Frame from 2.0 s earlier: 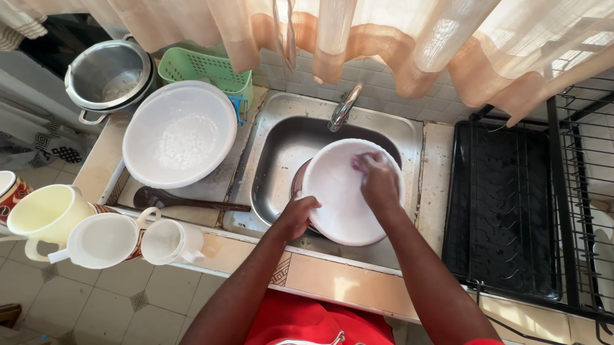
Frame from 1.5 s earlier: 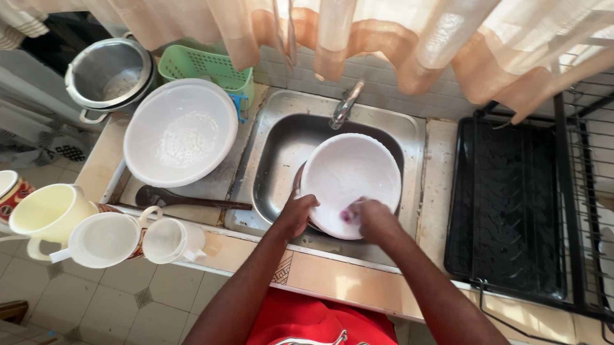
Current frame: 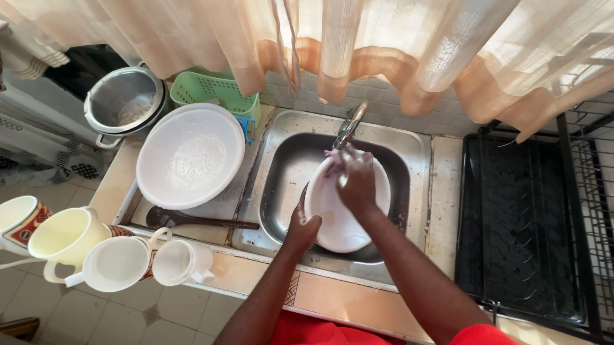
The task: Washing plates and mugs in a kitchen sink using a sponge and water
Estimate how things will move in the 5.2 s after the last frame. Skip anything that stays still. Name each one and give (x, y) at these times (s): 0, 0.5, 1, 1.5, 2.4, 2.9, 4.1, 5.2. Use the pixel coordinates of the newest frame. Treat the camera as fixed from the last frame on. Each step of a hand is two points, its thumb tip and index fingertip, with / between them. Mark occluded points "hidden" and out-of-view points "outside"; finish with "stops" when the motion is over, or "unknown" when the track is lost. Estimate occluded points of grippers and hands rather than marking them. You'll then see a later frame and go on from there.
white plastic plate: (347, 202) (345, 201) (343, 207) (340, 205) (336, 204) (333, 201) (333, 206) (337, 209)
pink sponge: (334, 162) (345, 157) (321, 180) (336, 168) (335, 161) (326, 160) (317, 172) (332, 170)
left hand: (319, 224)/(314, 188) (319, 221)/(310, 189) (312, 220)/(308, 190) (311, 220)/(307, 189) (305, 219)/(302, 193) (303, 216)/(296, 192) (306, 220)/(300, 190) (308, 213)/(296, 190)
right hand: (341, 173)/(337, 152) (355, 164)/(351, 147) (329, 179)/(320, 173) (343, 173)/(333, 161) (338, 165)/(332, 155) (332, 165)/(319, 152) (324, 170)/(315, 159) (333, 167)/(326, 157)

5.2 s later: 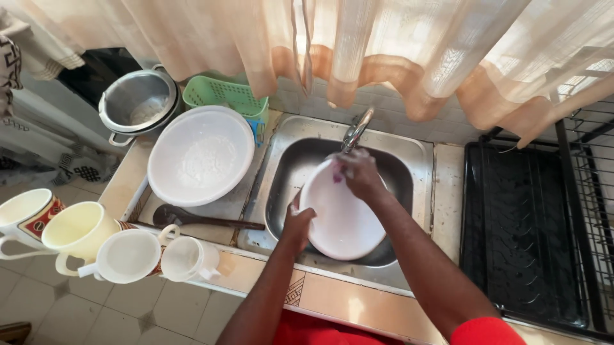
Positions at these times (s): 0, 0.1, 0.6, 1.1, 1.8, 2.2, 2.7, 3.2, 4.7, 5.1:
white plastic plate: (342, 208) (340, 207) (329, 191) (336, 197) (345, 216) (340, 203) (340, 199) (329, 184) (331, 195) (325, 196)
pink sponge: (338, 171) (322, 177) (358, 167) (375, 206) (356, 249) (358, 239) (365, 178) (313, 194) (295, 186) (328, 159)
left hand: (315, 211)/(302, 189) (316, 211)/(305, 191) (304, 208)/(283, 182) (306, 210)/(281, 192) (305, 203)/(308, 191) (301, 195)/(301, 187) (305, 192)/(304, 184) (295, 198)/(299, 189) (296, 197)/(301, 194) (295, 190)/(296, 188)
right hand: (339, 167)/(333, 158) (326, 178)/(316, 170) (355, 166)/(361, 163) (365, 208)/(377, 195) (355, 247)/(349, 241) (363, 247)/(365, 241) (354, 181)/(363, 178) (306, 216)/(306, 211) (295, 193)/(288, 172) (313, 151)/(321, 163)

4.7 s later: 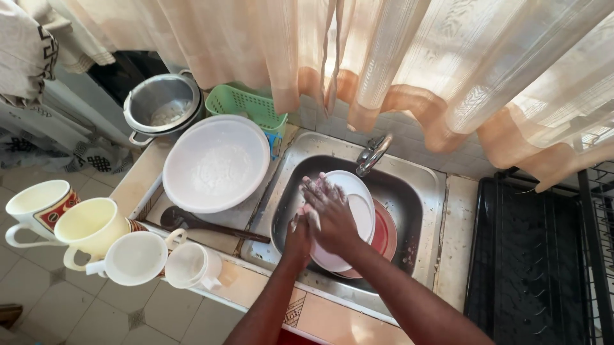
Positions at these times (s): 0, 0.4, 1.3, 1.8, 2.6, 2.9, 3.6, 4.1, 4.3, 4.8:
white plastic plate: (342, 218) (337, 219) (338, 212) (341, 220) (331, 211) (336, 213) (342, 220) (344, 222) (337, 215) (337, 213)
pink sponge: (308, 206) (343, 182) (333, 182) (328, 182) (323, 233) (345, 213) (326, 218) (337, 203) (354, 197) (332, 224)
left hand: (308, 217)/(313, 214) (308, 211)/(309, 208) (304, 204)/(309, 207) (309, 209)/(305, 213) (297, 203)/(305, 203) (306, 203)/(313, 203) (309, 206)/(313, 208) (315, 206)/(319, 207) (305, 205)/(311, 205) (300, 203)/(310, 203)
right hand: (307, 213)/(303, 191) (329, 172)/(335, 185) (308, 224)/(315, 196) (328, 176)/(337, 164) (323, 223)/(334, 202) (342, 204)/(350, 178) (320, 205)/(328, 180) (331, 194)/(344, 167) (350, 190)/(364, 172) (327, 211)/(343, 187)

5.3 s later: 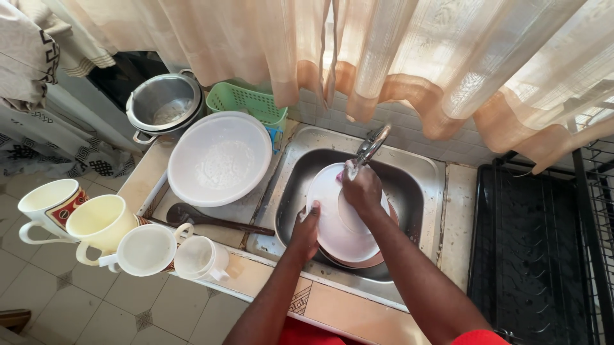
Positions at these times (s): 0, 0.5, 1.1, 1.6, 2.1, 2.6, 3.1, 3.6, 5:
white plastic plate: (347, 212) (349, 218) (337, 204) (346, 204) (348, 220) (349, 218) (361, 216) (367, 228) (355, 207)
pink sponge: (343, 175) (319, 201) (373, 200) (353, 185) (335, 171) (384, 197) (415, 217) (437, 214) (357, 225)
left hand: (315, 202)/(313, 207) (316, 205)/(327, 210) (298, 196)/(308, 198) (309, 198)/(318, 200) (316, 203)/(324, 205) (313, 201)/(321, 202) (311, 203)/(327, 208) (324, 231)/(342, 223) (335, 222)/(324, 201)
right hand: (338, 164)/(343, 171) (317, 188)/(315, 175) (378, 193)/(376, 178) (313, 214)/(312, 191) (335, 172)/(333, 165) (382, 184)/(380, 185) (419, 202)/(413, 207) (457, 193)/(439, 199) (365, 233)/(355, 224)

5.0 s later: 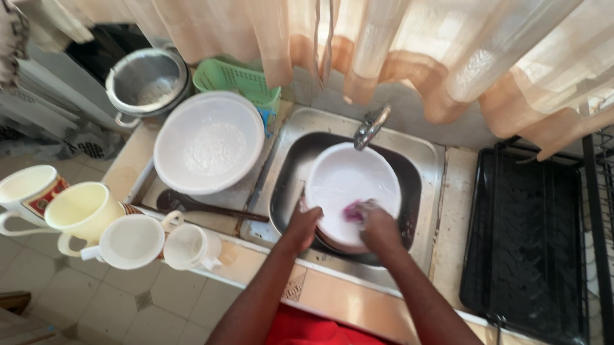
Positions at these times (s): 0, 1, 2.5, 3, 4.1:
white plastic plate: (353, 195) (366, 199) (360, 204) (356, 193) (370, 218)
pink sponge: (355, 212) (359, 166) (368, 169) (377, 209) (411, 173)
left hand: (332, 210)/(321, 187) (327, 221)/(326, 192) (327, 221)/(326, 192) (326, 219)/(321, 189) (335, 216)/(331, 198)
right hand: (363, 219)/(353, 210) (360, 178)/(353, 162) (376, 180)/(371, 169) (378, 222)/(375, 214) (416, 172)/(404, 166)

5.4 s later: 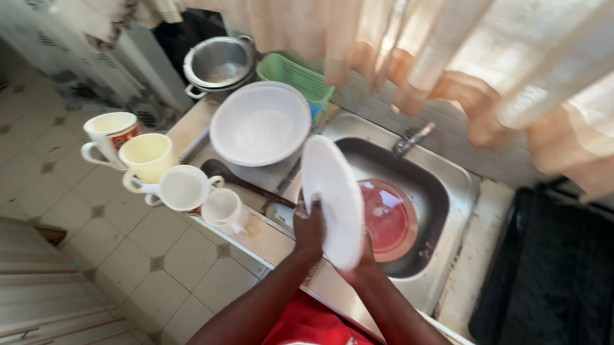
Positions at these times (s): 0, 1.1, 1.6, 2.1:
white plastic plate: (333, 201) (361, 222) (362, 211) (379, 198)
left hand: (316, 189)/(316, 198) (356, 219)/(335, 216) (350, 201)/(336, 205) (344, 190)/(338, 195)
right hand: (351, 208)/(326, 205) (398, 187)/(391, 167) (383, 285)/(385, 268) unknown

